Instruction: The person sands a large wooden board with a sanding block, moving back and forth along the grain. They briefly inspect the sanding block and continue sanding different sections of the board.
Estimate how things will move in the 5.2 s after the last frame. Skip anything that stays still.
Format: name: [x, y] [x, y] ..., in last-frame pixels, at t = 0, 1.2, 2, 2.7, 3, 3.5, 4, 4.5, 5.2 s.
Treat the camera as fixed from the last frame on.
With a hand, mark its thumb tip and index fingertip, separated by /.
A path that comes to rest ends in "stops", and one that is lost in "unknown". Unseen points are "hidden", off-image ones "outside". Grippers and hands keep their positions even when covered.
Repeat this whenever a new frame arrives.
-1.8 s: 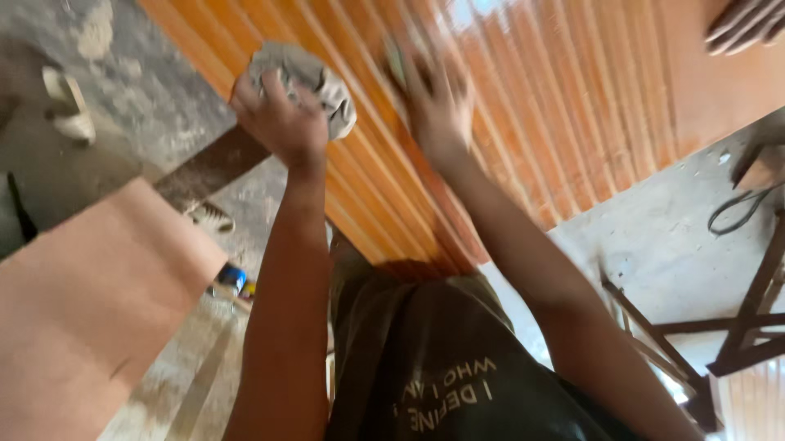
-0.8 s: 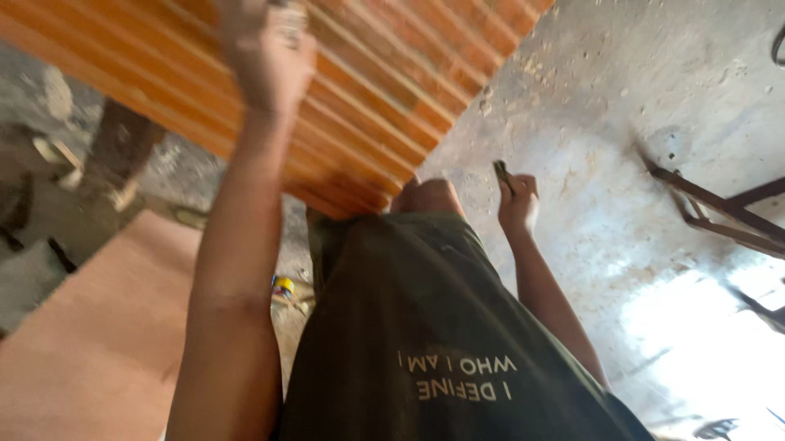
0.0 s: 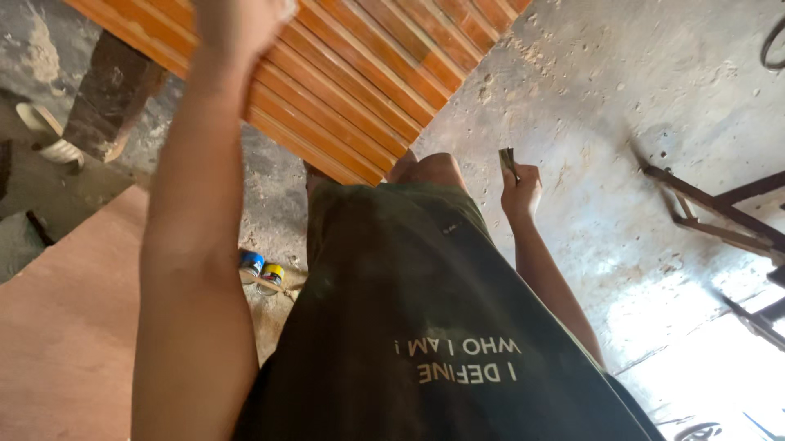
green sanding block: [509, 167] [514, 131] [407, 118] [365, 83] [343, 57] [332, 48] [340, 50] [335, 49] outside
crumpled grey rag: [287, 9] hidden [242, 53] [250, 45] [251, 38] [248, 30] [250, 27] [254, 31] [242, 15]
left hand: outside [456, 160]/[471, 154] [244, 49]/[211, 23] [257, 47]/[226, 24] [258, 42]/[225, 22] [261, 41]/[237, 25] [262, 41]/[238, 23] [266, 42]/[246, 29] [262, 31]/[232, 9]
right hand: [507, 167]/[510, 161] [511, 136]/[514, 134] [404, 125]/[411, 109] [377, 100]/[375, 88] [353, 82]/[344, 60] [336, 65]/[335, 51] [343, 69]/[341, 57] [340, 65]/[339, 54] [286, 13]/outside

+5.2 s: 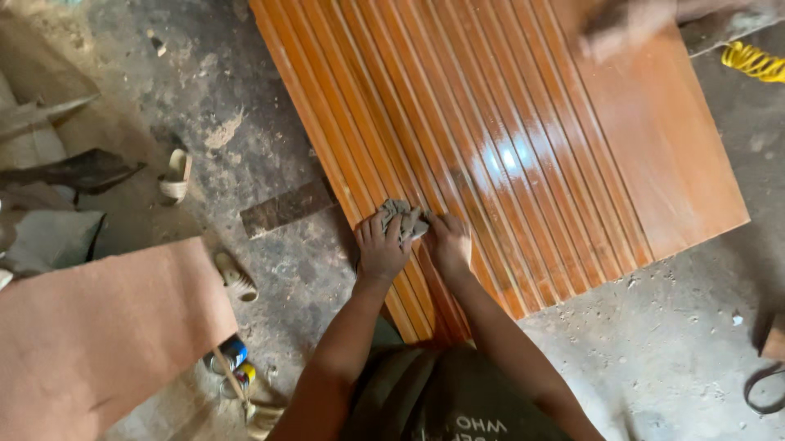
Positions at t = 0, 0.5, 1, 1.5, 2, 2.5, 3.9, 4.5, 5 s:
green sanding block: [427, 218] [431, 230] [429, 228] [437, 250] [441, 252] [452, 274] [418, 193] [435, 221] outside
crumpled grey rag: [401, 222] [401, 219] [399, 227] [399, 229] [398, 222] [400, 219] [395, 212] [399, 209] [404, 203]
left hand: [407, 234]/[398, 217] [405, 234]/[395, 216] [403, 241]/[396, 226] [403, 241]/[395, 226] [403, 231]/[395, 217] [406, 229]/[397, 213] [405, 228]/[394, 209] [407, 220]/[396, 197] [410, 210]/[400, 186]
right hand: [427, 233]/[430, 218] [430, 244]/[432, 231] [426, 246]/[428, 227] [432, 265]/[436, 245] [434, 261]/[437, 245] [448, 283]/[451, 266] [422, 203]/[420, 194] [428, 224]/[437, 222] outside

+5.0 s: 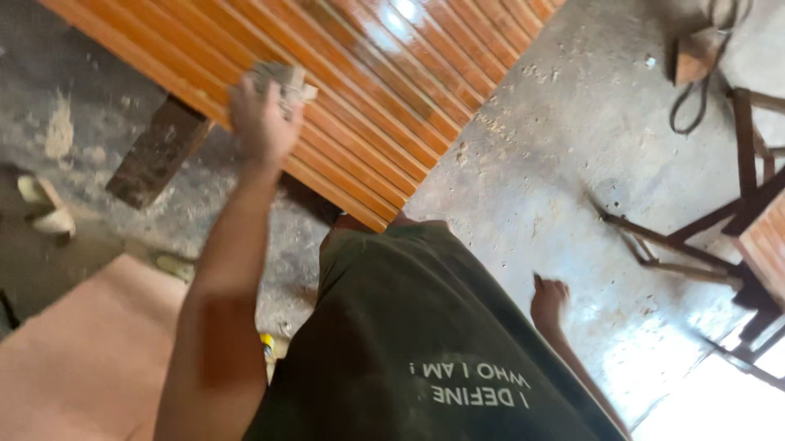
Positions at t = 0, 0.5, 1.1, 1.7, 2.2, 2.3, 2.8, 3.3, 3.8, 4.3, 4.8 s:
green sanding block: [538, 284] [518, 283] [495, 283] [507, 253] [406, 199] [395, 211] [352, 229] [366, 204] [372, 186] [329, 207] [449, 192]
crumpled grey rag: [282, 88] [382, 120] [363, 134] [452, 232] [404, 244] [389, 249] [345, 264] [327, 248] [253, 258] [284, 225] [257, 239]
left hand: [293, 93]/[265, 70] [388, 123]/[383, 122] [362, 134]/[364, 129] [453, 227]/[449, 218] [422, 217]/[401, 221] [402, 219]/[387, 225] [346, 236]/[345, 233] [318, 220]/[322, 233] [273, 229]/[264, 238] [313, 203]/[316, 210] [281, 216]/[274, 234]
right hand: [531, 276]/[533, 279] [492, 291]/[495, 293] [489, 282]/[496, 279] [504, 255]/[502, 262] [418, 196]/[417, 190] [400, 199]/[398, 195] [364, 214]/[364, 194] [361, 244]/[356, 225] [380, 188]/[370, 186] [357, 227]/[324, 194] [443, 198]/[455, 175]

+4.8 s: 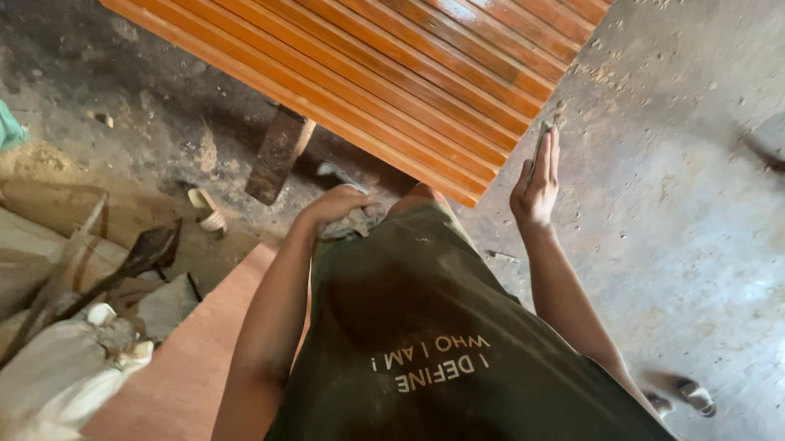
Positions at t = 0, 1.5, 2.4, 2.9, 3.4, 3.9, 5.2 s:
green sanding block: [538, 153] [396, 157] [503, 125] [432, 102] [347, 43] outside [286, 2]
crumpled grey rag: [353, 220] [324, 164] [338, 132] [325, 134] [321, 135] [338, 137] outside
left hand: [372, 198]/[368, 215] [369, 146]/[385, 141] [331, 122]/[330, 110] [310, 116]/[312, 106] [307, 120]/[309, 111] [308, 127]/[309, 113] outside
right hand: [533, 160]/[545, 133] [414, 172]/[402, 153] [477, 150]/[500, 113] [427, 137]/[433, 97] [353, 84]/[350, 43] [284, 23]/outside [280, 15]/outside

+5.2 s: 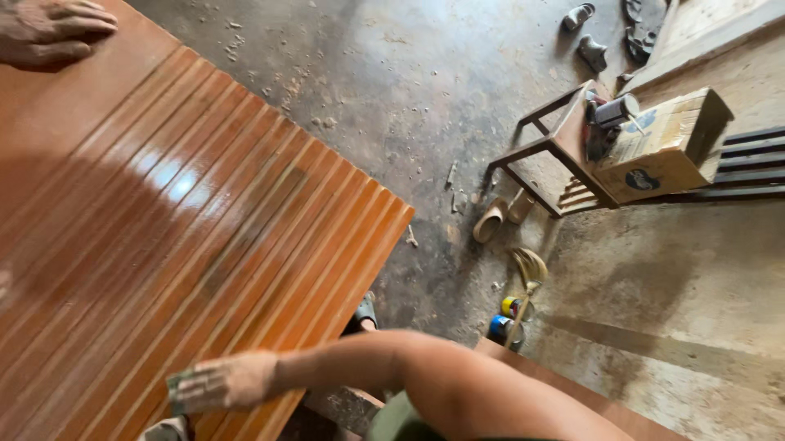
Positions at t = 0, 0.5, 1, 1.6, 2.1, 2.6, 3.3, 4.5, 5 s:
green sanding block: [186, 391] [204, 264] [312, 174] outside outside [204, 311] outside outside [238, 350]
crumpled grey rag: [166, 431] [166, 434] outside outside outside outside outside outside outside
left hand: [119, 322]/[99, 326] [120, 344]/[96, 352] [187, 440]/outside outside outside unknown
right hand: [199, 398]/[156, 393] [226, 278]/[194, 256] [328, 191]/[298, 164] outside outside [210, 337]/[181, 317] outside outside [220, 379]/[217, 357]

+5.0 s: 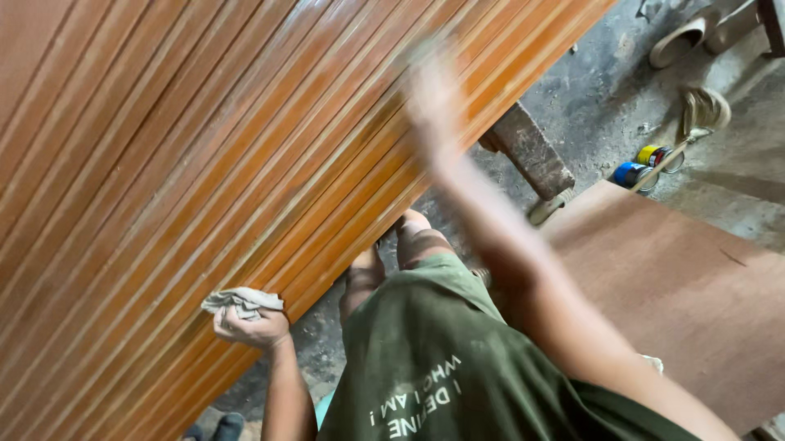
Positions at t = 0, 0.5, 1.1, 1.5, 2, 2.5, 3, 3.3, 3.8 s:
green sanding block: [427, 59] [406, 95] [383, 135] hidden hidden hidden [348, 305] [336, 316] [312, 338]
crumpled grey rag: [243, 303] [243, 305] [259, 295] [212, 299] [218, 296] [213, 296] [203, 312] stops
left hand: [250, 296]/[232, 303] [251, 295]/[236, 304] [277, 303]/[257, 298] [216, 296]/[196, 287] [223, 291]/[202, 280] [218, 291]/[200, 280] [296, 309]/[301, 286] [318, 296]/[326, 298] [291, 340]/[289, 313]
right hand: [401, 90]/[402, 63] [461, 51]/[474, 12] [375, 169]/[371, 143] [374, 196]/[368, 172] [354, 218]/[353, 198] unknown

